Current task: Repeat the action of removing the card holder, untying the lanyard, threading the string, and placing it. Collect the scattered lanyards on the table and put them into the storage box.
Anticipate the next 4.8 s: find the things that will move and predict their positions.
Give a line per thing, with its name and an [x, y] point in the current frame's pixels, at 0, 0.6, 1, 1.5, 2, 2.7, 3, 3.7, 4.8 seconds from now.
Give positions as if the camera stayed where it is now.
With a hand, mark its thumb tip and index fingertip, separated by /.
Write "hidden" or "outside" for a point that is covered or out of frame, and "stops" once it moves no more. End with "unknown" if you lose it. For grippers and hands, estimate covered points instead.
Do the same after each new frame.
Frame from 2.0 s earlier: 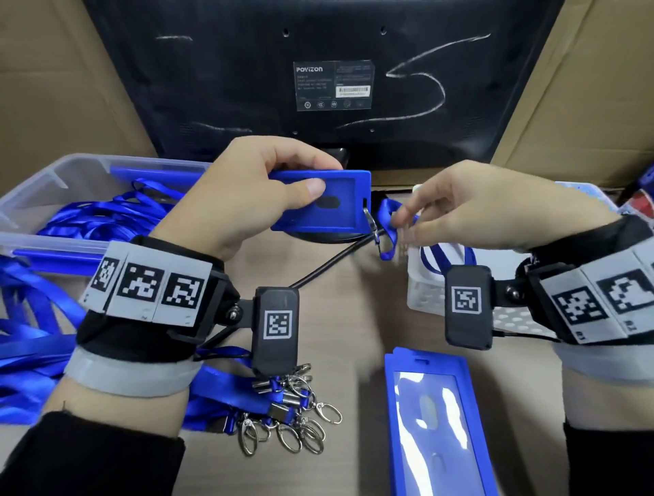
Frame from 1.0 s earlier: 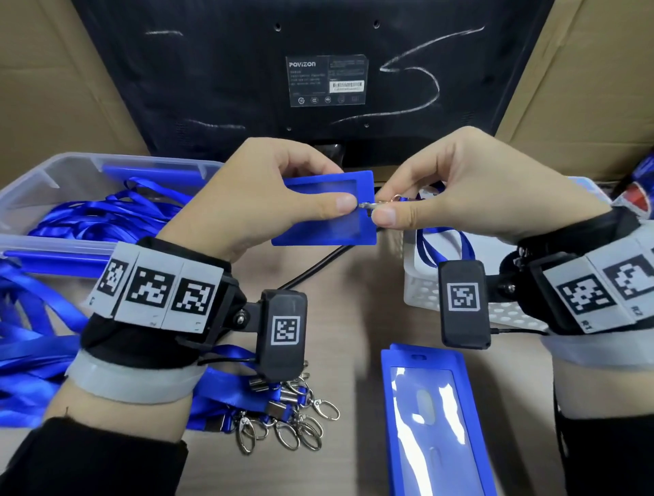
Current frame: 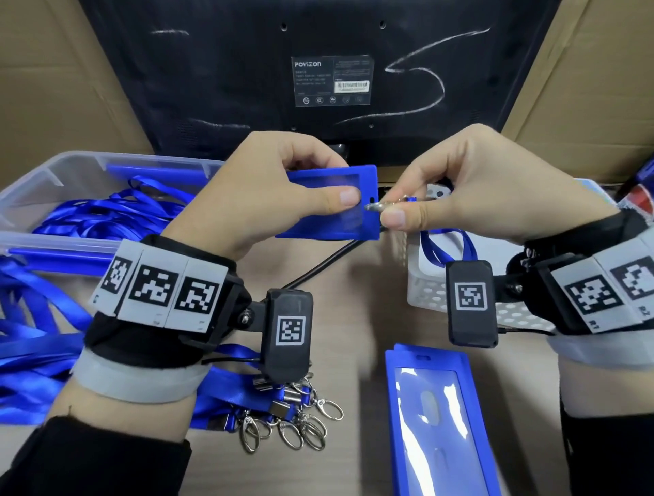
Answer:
blue card holder: [328, 204] [404, 313] [428, 405] [430, 428] stops
blue lanyard with metal hook: [434, 237] [492, 278] [441, 262] [394, 260] outside [128, 361] hidden hidden hidden
bunch of blue lanyards with metal hooks: [59, 368] [59, 368] [59, 368] [59, 368] [59, 368] [59, 368] [165, 344] [150, 324] [115, 266]
left hand: [351, 194]/[346, 183] [404, 306]/[413, 293] [419, 403]/[410, 374] [500, 313]/[416, 203] outside [12, 390]/[92, 318] [51, 437]/[136, 303] outside/[118, 370] [44, 362]/[36, 362]
right hand: [380, 217]/[376, 208] [415, 246]/[434, 270] [416, 332]/[438, 335] [427, 92]/[412, 127] [139, 44]/[152, 55] [228, 385]/[232, 324] [143, 468]/[202, 372] [122, 409]/[105, 419] [74, 335]/[47, 359]

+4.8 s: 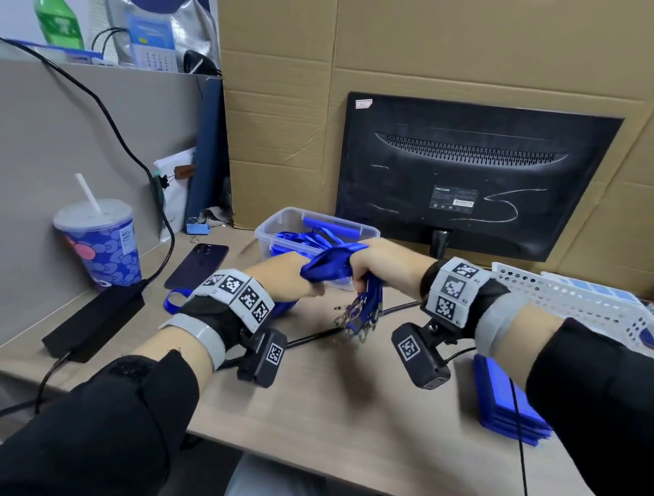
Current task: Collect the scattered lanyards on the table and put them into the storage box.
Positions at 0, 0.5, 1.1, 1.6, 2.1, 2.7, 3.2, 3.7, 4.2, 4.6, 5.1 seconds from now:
bunch of blue lanyards with metal hooks: [327, 266] [336, 260] [347, 244] [322, 226] [253, 233] [268, 262] [270, 256] [278, 251] [272, 259] [268, 263] [259, 250]
bunch of blue lanyards with grey buckles: [312, 240] [312, 240] [312, 240] [312, 240] [312, 240] [312, 240] [323, 262] [329, 263] [321, 270] [322, 274] [370, 213]
clear plastic storage box: [315, 243] [315, 243] [315, 243] [315, 243] [315, 243] [311, 259] [320, 259] [329, 254] [326, 261] [323, 263] [330, 275]
left hand: [318, 293]/[312, 293] [328, 224]/[344, 216] [340, 210]/[353, 199] [373, 196]/[359, 214] [268, 204]/[266, 219] [300, 245]/[287, 262] [292, 252]/[280, 257] [298, 247]/[292, 249] [296, 256]/[291, 255] [301, 253]/[290, 256] [280, 238]/[270, 237]
right hand: [358, 276]/[357, 280] [312, 282]/[314, 267] [317, 261]/[324, 262] [301, 243]/[298, 241] [351, 235]/[346, 240] [331, 291]/[326, 276] [334, 255]/[351, 256] [297, 249]/[309, 269] [298, 302]/[314, 303] [293, 276]/[300, 282] [361, 213]/[363, 213]

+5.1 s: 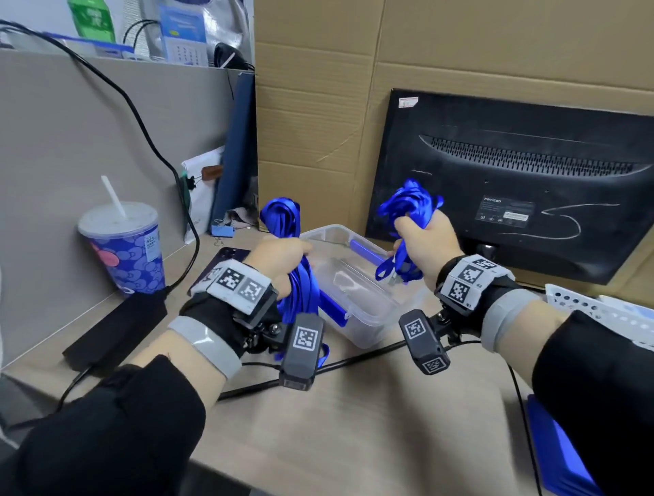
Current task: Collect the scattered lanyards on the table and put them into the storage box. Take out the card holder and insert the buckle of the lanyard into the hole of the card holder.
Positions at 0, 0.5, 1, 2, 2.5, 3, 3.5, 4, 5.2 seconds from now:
bunch of blue lanyards with metal hooks: [292, 268] [321, 164] [344, 271] [351, 265] [338, 250] stops
bunch of blue lanyards with grey buckles: [411, 225] [453, 219] [462, 224] [482, 250] [511, 358] [440, 416] [537, 468] stops
clear plastic storage box: [353, 284] [353, 284] [353, 284] [358, 268] [349, 256] stops
blue lanyard with grey buckle: hidden hidden hidden hidden hidden [380, 403] [382, 420] [367, 420] [443, 217]
left hand: [311, 250]/[300, 248] [326, 127]/[325, 131] [355, 248]/[357, 256] [353, 245]/[348, 250] [429, 270]/[441, 299] [320, 347]/[336, 336] [377, 325]/[361, 309] [373, 332]/[377, 317] [374, 269]/[378, 267]
right hand: [402, 225]/[404, 226] [432, 215]/[434, 220] [438, 224]/[440, 229] [435, 238]/[444, 248] [411, 298]/[412, 307] [408, 385]/[403, 339] [411, 424]/[402, 421] [404, 441]/[405, 432] [570, 207]/[547, 209]

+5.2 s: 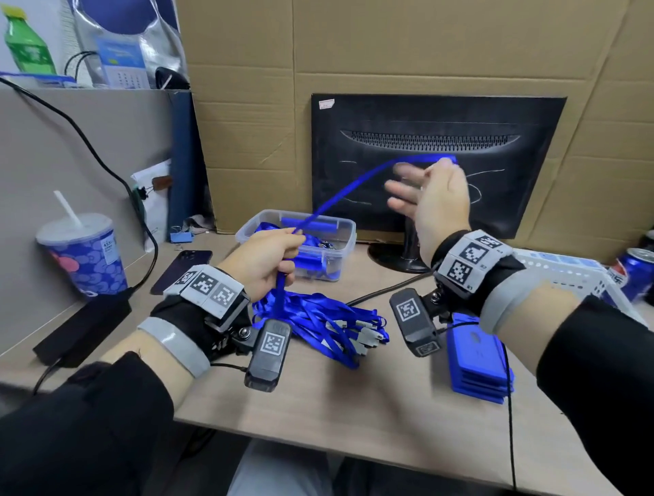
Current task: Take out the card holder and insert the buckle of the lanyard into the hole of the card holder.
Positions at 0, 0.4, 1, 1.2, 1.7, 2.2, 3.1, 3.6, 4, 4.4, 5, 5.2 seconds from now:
blue card holder: [480, 348] [480, 348] [480, 348] [480, 348] [476, 341] [451, 274] [430, 221] stops
blue lanyard with grey buckle: [347, 189] [441, 208] outside [605, 260] [529, 277] [556, 283] [485, 267] [482, 266] [482, 266] [483, 266] [474, 263] [470, 264]
left hand: [302, 240]/[304, 237] [379, 234]/[399, 234] [501, 303]/[503, 292] [490, 342]/[455, 325] [442, 336]/[442, 324] [436, 264]/[445, 262] [432, 225]/[437, 228] [429, 223]/[432, 223] [428, 227]/[429, 224] [430, 227]/[430, 224] [432, 225]/[434, 228] [432, 228]/[432, 232]
right hand: [435, 169]/[418, 173] [524, 121]/[504, 131] outside [652, 148]/[602, 193] [549, 204]/[540, 219] [496, 208]/[505, 219] [445, 224]/[444, 224] [443, 227]/[441, 223] [436, 239]/[434, 231] [437, 239]/[435, 231] [443, 232]/[437, 224] [444, 233]/[437, 226]

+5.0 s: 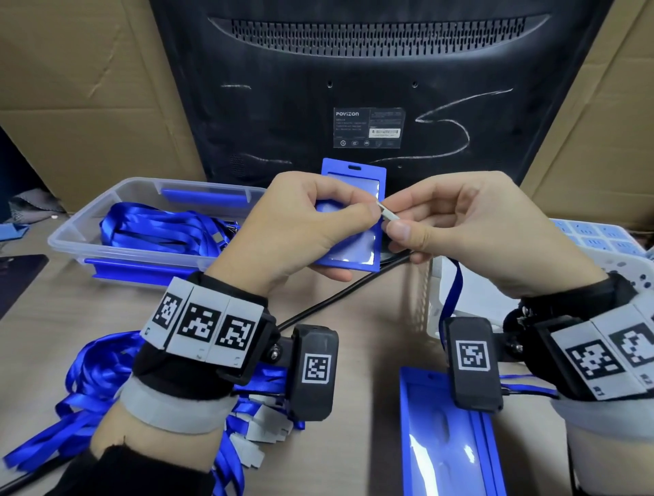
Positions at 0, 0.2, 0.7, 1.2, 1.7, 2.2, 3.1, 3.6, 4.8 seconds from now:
blue card holder: [349, 215] [351, 218] [362, 236] [362, 235] [381, 253] [376, 255] [367, 254] [387, 254] [320, 300]
blue lanyard with grey buckle: [453, 291] [445, 292] [447, 283] [454, 273] [451, 273] [449, 273] [435, 290] [499, 361] [343, 310]
left hand: [377, 213]/[381, 219] [377, 219]/[377, 227] [394, 230]/[395, 239] [375, 246]/[372, 186] [383, 245]/[389, 240] [380, 244]/[380, 243] [370, 242]/[370, 244] [391, 237]/[398, 242] [319, 277]/[319, 282]
right hand: [396, 230]/[386, 211] [399, 232]/[386, 213] [400, 222]/[398, 218] [416, 204]/[419, 209] [410, 203]/[406, 213] [411, 191]/[410, 236] [412, 219]/[392, 225] [419, 250]/[413, 297] [362, 345]/[375, 394]

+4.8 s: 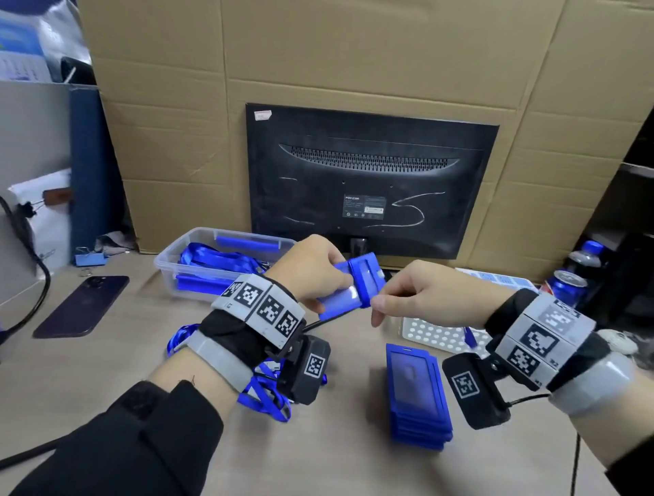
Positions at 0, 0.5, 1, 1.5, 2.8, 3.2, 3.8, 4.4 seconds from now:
blue card holder: [347, 287] [375, 325] [377, 291] [357, 302] [378, 285] [380, 287] [384, 281] [394, 280]
blue lanyard with grey buckle: [363, 283] [383, 319] [383, 287] [368, 300] [384, 280] [386, 282] [388, 271] [393, 267]
left hand: [345, 279]/[344, 282] [371, 309]/[378, 312] [369, 284]/[365, 301] [357, 290]/[351, 296] [385, 272]/[363, 283] [387, 275]/[366, 285] [367, 280]/[376, 282] [383, 283]/[395, 261]
right hand: [371, 299]/[377, 323] [380, 269]/[387, 284] [392, 304]/[405, 321] [381, 286]/[388, 283] [395, 269]/[398, 271] [397, 271]/[389, 271] [387, 284]/[403, 279] [395, 279]/[405, 264]

